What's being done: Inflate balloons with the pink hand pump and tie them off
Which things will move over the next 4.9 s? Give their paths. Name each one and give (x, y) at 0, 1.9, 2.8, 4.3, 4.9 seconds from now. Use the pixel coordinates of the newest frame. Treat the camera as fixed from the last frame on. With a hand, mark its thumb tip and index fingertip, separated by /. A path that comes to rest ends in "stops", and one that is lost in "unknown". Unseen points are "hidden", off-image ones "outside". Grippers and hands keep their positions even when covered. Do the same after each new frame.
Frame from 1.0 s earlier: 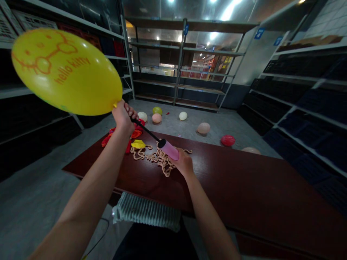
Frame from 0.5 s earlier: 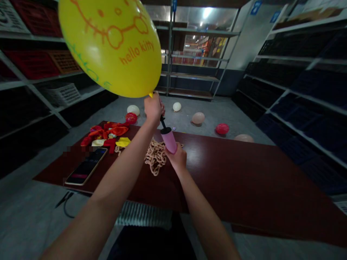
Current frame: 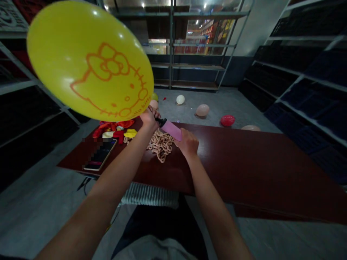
yellow Hello Kitty balloon: (91, 61) (18, 70) (72, 61) (109, 62) (107, 74)
pink hand pump: (171, 129) (171, 128) (165, 133) (173, 135) (169, 136)
left hand: (148, 101)/(149, 109) (122, 102)/(119, 110) (133, 102)/(131, 110) (155, 97)/(156, 106) (149, 104)/(147, 110)
right hand: (176, 136)/(181, 130) (177, 134)/(183, 127) (170, 141)/(175, 136) stops

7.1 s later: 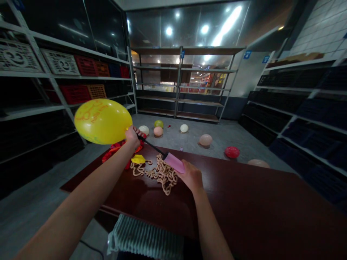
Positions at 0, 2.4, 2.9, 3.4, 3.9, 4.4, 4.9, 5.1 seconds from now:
yellow Hello Kitty balloon: (104, 121) (186, 135) (186, 138) (207, 138) (200, 139) stops
pink hand pump: (174, 162) (174, 188) stops
right hand: (177, 170)/(181, 162) (183, 161)/(179, 158) (183, 161)/(181, 163) (194, 154)/(193, 154) (189, 155)/(188, 155) stops

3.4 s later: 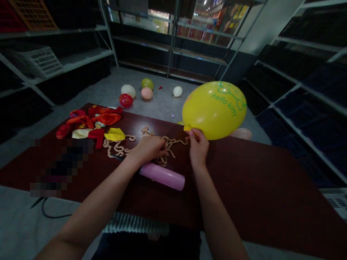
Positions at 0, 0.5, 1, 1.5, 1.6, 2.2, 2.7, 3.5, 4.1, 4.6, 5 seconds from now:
yellow Hello Kitty balloon: (214, 110) (203, 110) (207, 114) (206, 113) (204, 112) (200, 113) (197, 112) (176, 108) (172, 109) (172, 108) (183, 111)
short beige string: hidden (167, 133) (166, 139) (167, 130) (166, 128) (154, 123) (167, 135) (173, 141) (178, 138) (177, 139) (170, 135)
left hand: (166, 152)/(162, 150) (168, 129)/(167, 130) (168, 134)/(172, 131) (167, 132)/(168, 133) (168, 128)/(169, 129) (158, 123)/(164, 119) (167, 136)/(171, 126) (171, 139)/(174, 135) (173, 139)/(175, 137) (171, 139)/(173, 138) (170, 125)/(168, 128)
right hand: (191, 131)/(189, 130) (184, 132)/(182, 132) (183, 133)/(181, 133) (184, 133)/(181, 133) (182, 133)/(180, 133) (179, 135)/(178, 134) (176, 136)/(173, 137) (171, 139)/(169, 137) (173, 138)/(170, 139) (184, 137)/(181, 141) (167, 142)/(165, 144)

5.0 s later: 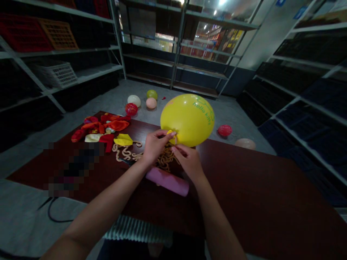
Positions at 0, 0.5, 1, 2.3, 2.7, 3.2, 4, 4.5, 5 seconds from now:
yellow Hello Kitty balloon: (187, 119) (191, 120) (172, 112) (182, 117) (187, 118) (185, 117) (183, 119) (187, 120) (189, 120)
short beige string: (175, 141) (178, 143) hidden (182, 150) (172, 143) (178, 151) (170, 140) (172, 138) (174, 139)
left hand: (176, 132)/(173, 134) (181, 139)/(179, 141) (187, 154)/(191, 154) (180, 145)/(178, 145) (177, 138)/(175, 141) (184, 149)/(185, 151) (171, 132)/(169, 149) (173, 131)/(167, 149) (181, 141)/(185, 135)
right hand: (172, 148)/(170, 150) (172, 147)/(170, 150) (192, 139)/(192, 145) (185, 146)/(184, 145) (182, 149)/(180, 148) (183, 146)/(181, 145) (177, 144)/(175, 149) (176, 145)/(172, 145) (179, 144)/(177, 146)

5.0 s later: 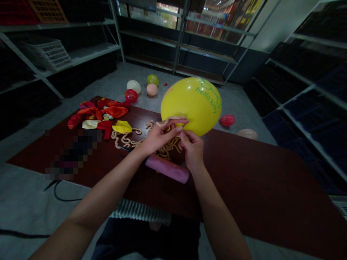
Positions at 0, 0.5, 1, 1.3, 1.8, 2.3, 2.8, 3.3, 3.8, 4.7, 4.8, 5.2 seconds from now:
yellow Hello Kitty balloon: (191, 106) (187, 104) (181, 102) (192, 106) (191, 106) (194, 107) (189, 105) (188, 105) (185, 100) (189, 107) (187, 107) (196, 104)
short beige string: (175, 126) (184, 130) (190, 131) (188, 131) (184, 131) (182, 132) (188, 132) (185, 131) (186, 140) (190, 137) (190, 136) (172, 128)
left hand: (183, 129)/(187, 123) (182, 131)/(183, 124) (185, 133)/(191, 127) (185, 131)/(186, 130) (181, 129)/(182, 130) (181, 130)/(181, 133) (183, 133)/(187, 128) (185, 128)/(182, 130) (185, 141)/(182, 144) (184, 136)/(186, 133) (184, 134)/(183, 135) (168, 114)/(164, 121)
right hand: (179, 132)/(178, 135) (184, 131)/(181, 131) (190, 131)/(187, 132) (191, 131)/(187, 131) (187, 132)/(182, 131) (186, 133)/(181, 133) (186, 130)/(185, 129) (183, 132)/(181, 130) (185, 131)/(181, 134) (181, 134)/(181, 135) (181, 133)/(180, 133) (178, 134)/(172, 140)

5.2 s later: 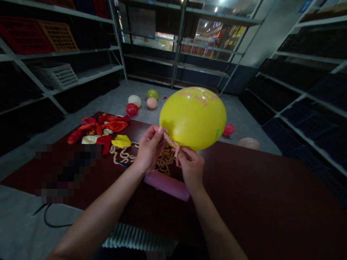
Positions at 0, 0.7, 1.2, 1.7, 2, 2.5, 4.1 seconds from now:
yellow Hello Kitty balloon: (193, 118) (192, 122) (189, 121) (185, 120) (186, 115) (180, 108) (205, 58)
short beige string: (171, 142) (176, 142) (171, 142) (173, 143) (172, 143) (178, 139) hidden
left hand: (166, 129)/(163, 135) (171, 130)/(174, 141) (162, 124)/(162, 134) (164, 125)/(168, 134) (160, 124)/(163, 132) (171, 132)/(174, 140) (176, 89)/outside
right hand: (177, 148)/(172, 153) (181, 145)/(177, 153) (178, 145)/(176, 156) (178, 146)/(177, 155) (178, 146)/(177, 155) (188, 142)/(184, 142) (197, 116)/(235, 76)

